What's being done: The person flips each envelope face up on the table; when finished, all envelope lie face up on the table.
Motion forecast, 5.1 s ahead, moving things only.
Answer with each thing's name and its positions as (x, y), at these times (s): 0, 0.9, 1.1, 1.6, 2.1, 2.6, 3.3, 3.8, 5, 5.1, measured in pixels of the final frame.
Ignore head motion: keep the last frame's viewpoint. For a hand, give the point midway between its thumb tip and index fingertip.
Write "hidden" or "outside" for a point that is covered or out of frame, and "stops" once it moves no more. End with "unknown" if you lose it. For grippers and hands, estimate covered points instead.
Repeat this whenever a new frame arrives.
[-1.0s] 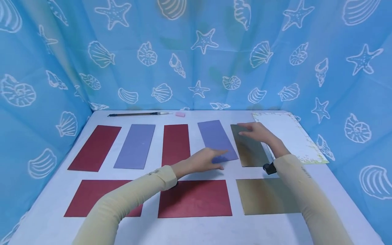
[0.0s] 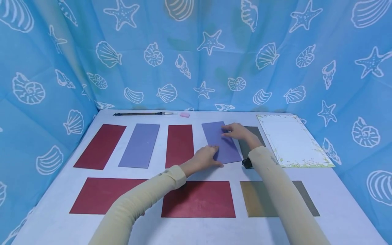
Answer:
purple envelope: (221, 142) (219, 142) (219, 142) (219, 141) (220, 136) (219, 137) (216, 139) (211, 137) (216, 144) (216, 144)
left hand: (223, 156) (214, 161) (213, 160) (214, 159) (214, 157) (214, 158) (216, 146) (209, 145) (208, 153) (209, 154)
right hand: (223, 131) (229, 128) (232, 125) (229, 123) (229, 114) (228, 113) (222, 111) (220, 116) (222, 132) (222, 132)

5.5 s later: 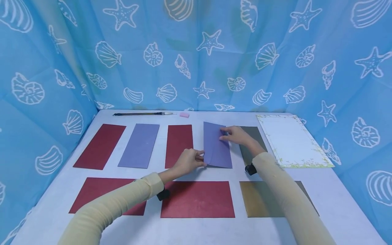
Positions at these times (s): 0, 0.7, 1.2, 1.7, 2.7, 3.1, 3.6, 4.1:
left hand: (208, 157) (212, 168) (210, 167) (187, 164) (176, 160) (176, 161) (174, 164) (170, 164)
right hand: (222, 132) (225, 144) (223, 142) (213, 129) (189, 137) (190, 138) (194, 133) (195, 122)

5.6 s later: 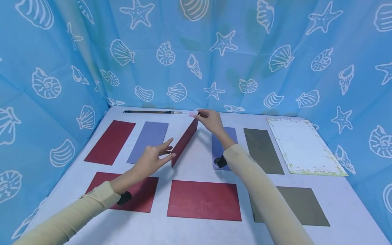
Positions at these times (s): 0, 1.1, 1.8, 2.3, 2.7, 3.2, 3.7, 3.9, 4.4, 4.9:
left hand: (179, 147) (173, 146) (174, 154) (175, 158) (174, 161) (180, 166) (180, 166) (175, 167) (153, 164) (143, 158)
right hand: (199, 113) (193, 129) (195, 136) (196, 138) (199, 141) (199, 145) (199, 144) (197, 142) (185, 132) (171, 133)

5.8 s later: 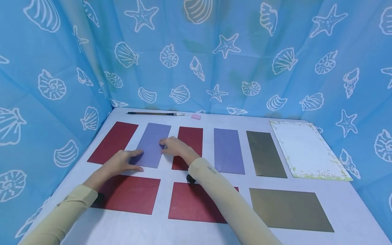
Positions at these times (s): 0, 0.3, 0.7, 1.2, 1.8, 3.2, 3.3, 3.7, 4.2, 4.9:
purple envelope: (151, 145) (151, 145) (152, 146) (153, 145) (152, 145) (149, 142) (149, 142) (148, 141) (145, 141) (147, 143)
left hand: (148, 159) (148, 159) (147, 161) (147, 162) (144, 164) (140, 163) (140, 161) (139, 148) (134, 147) (134, 152)
right hand: (165, 145) (167, 144) (168, 145) (171, 140) (176, 126) (170, 118) (170, 118) (169, 118) (163, 130) (162, 140)

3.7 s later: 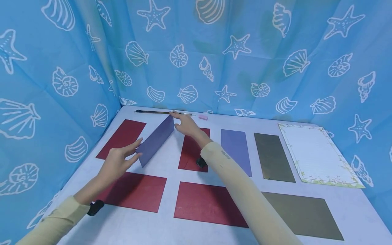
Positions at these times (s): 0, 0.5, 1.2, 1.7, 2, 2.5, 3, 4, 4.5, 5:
left hand: (147, 147) (142, 145) (142, 150) (144, 154) (144, 157) (147, 164) (151, 166) (139, 163) (123, 157) (118, 156)
right hand: (177, 118) (171, 130) (169, 139) (170, 140) (171, 139) (173, 147) (173, 150) (168, 149) (155, 143) (143, 145)

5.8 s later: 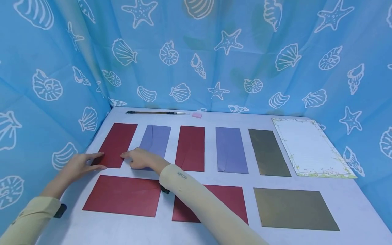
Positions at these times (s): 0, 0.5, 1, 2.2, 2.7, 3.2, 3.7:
red envelope: (115, 145) (115, 145) (117, 140) (120, 138) (120, 137) (115, 137) (116, 140)
left hand: (111, 160) (112, 163) (113, 161) (114, 157) (112, 146) (102, 143) (103, 148)
right hand: (132, 158) (134, 158) (135, 145) (130, 138) (127, 137) (135, 143) (130, 155)

